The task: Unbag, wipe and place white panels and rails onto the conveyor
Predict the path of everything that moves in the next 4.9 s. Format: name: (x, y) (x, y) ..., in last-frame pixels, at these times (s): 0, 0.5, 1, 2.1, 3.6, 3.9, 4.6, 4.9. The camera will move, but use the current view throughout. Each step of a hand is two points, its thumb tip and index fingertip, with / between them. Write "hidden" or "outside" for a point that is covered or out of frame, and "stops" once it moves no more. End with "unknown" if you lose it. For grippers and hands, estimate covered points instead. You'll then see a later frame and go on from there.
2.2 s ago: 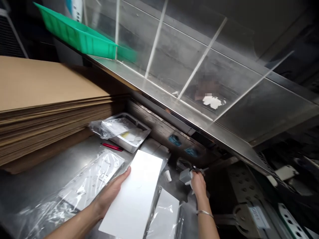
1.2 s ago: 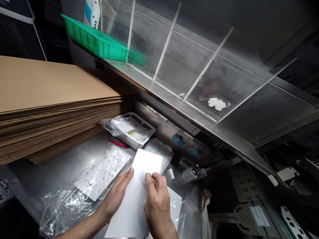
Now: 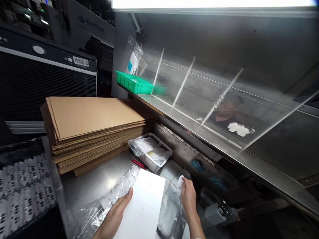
white panel with perforated edge: (142, 207) outside (146, 238) (146, 223) outside outside stops
white wiping cloth: (180, 182) (175, 192) stops
clear plastic bag: hidden (164, 200) (165, 204) (165, 203) outside outside stops
left hand: (134, 186)/(141, 190) outside/(122, 222) (143, 230)/(145, 220) (147, 219)/(150, 207) outside/(161, 238) unknown
right hand: (185, 184)/(182, 179) (163, 227)/(158, 224) (166, 201)/(166, 211) (183, 195)/(179, 197) outside unknown

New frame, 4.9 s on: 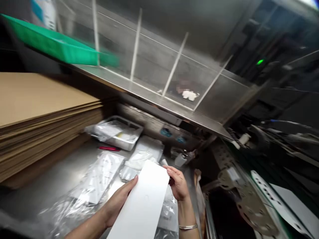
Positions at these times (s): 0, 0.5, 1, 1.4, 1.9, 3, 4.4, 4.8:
white panel with perforated edge: (142, 202) (130, 200) (128, 194) (120, 198) (122, 196) (130, 194) (138, 187) (146, 189)
left hand: (140, 175)/(152, 180) (126, 174)/(138, 178) (125, 173)/(132, 172) (116, 173)/(129, 173) (116, 172)/(129, 175) (85, 143)/(85, 141) (148, 158)/(150, 162) (130, 157)/(130, 166)
right hand: (169, 169)/(164, 167) (156, 163)/(151, 162) (153, 175)/(138, 165) (174, 165)/(174, 157) (153, 178)/(151, 181) (145, 190)/(147, 175) unknown

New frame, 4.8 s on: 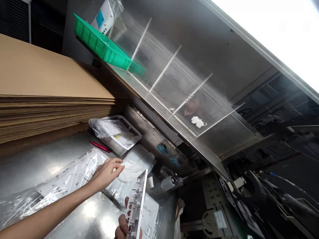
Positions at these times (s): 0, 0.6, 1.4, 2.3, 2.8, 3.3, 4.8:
white panel with perforated edge: (134, 212) (138, 217) (125, 205) (124, 212) (122, 210) (114, 226) (107, 214)
white wiping cloth: (131, 170) (131, 170) (131, 170) (131, 170) (131, 170) (131, 170) outside
left hand: (125, 166)/(121, 175) (111, 197)/(120, 183) (118, 194)/(121, 196) (115, 195)/(118, 201) (115, 212)/(124, 178) (122, 211)/(122, 181) (106, 229)/(115, 178)

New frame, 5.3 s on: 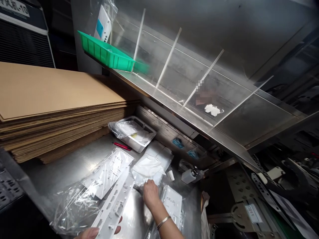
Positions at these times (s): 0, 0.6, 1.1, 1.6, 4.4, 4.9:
white panel with perforated edge: (129, 197) (126, 193) (118, 185) (135, 187) hidden (110, 170)
clear plastic bag: (147, 179) (148, 176) (147, 182) (150, 174) hidden (94, 189)
right hand: (146, 189)/(141, 188) (159, 168)/(156, 171) (150, 198)/(145, 195) (143, 194)/(144, 198) unknown

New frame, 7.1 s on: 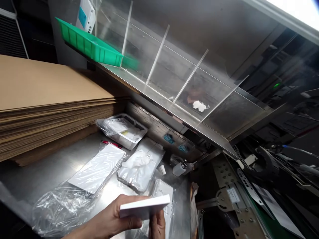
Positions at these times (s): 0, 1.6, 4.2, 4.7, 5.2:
plain white panel: (145, 206) (136, 199) hidden (147, 171) (141, 172)
white wiping cloth: (138, 161) (138, 161) hidden (187, 163) (147, 165)
left hand: (142, 221)/(153, 196) (134, 178)/(140, 188) unknown
right hand: (154, 213)/(152, 199) (153, 195)/(147, 190) unknown

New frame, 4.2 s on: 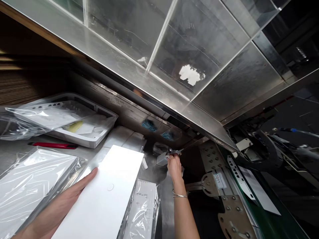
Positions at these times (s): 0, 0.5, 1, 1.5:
plain white panel: hidden (98, 203) (83, 210) (65, 238)
white wiping cloth: hidden (172, 158) (93, 203) (89, 209)

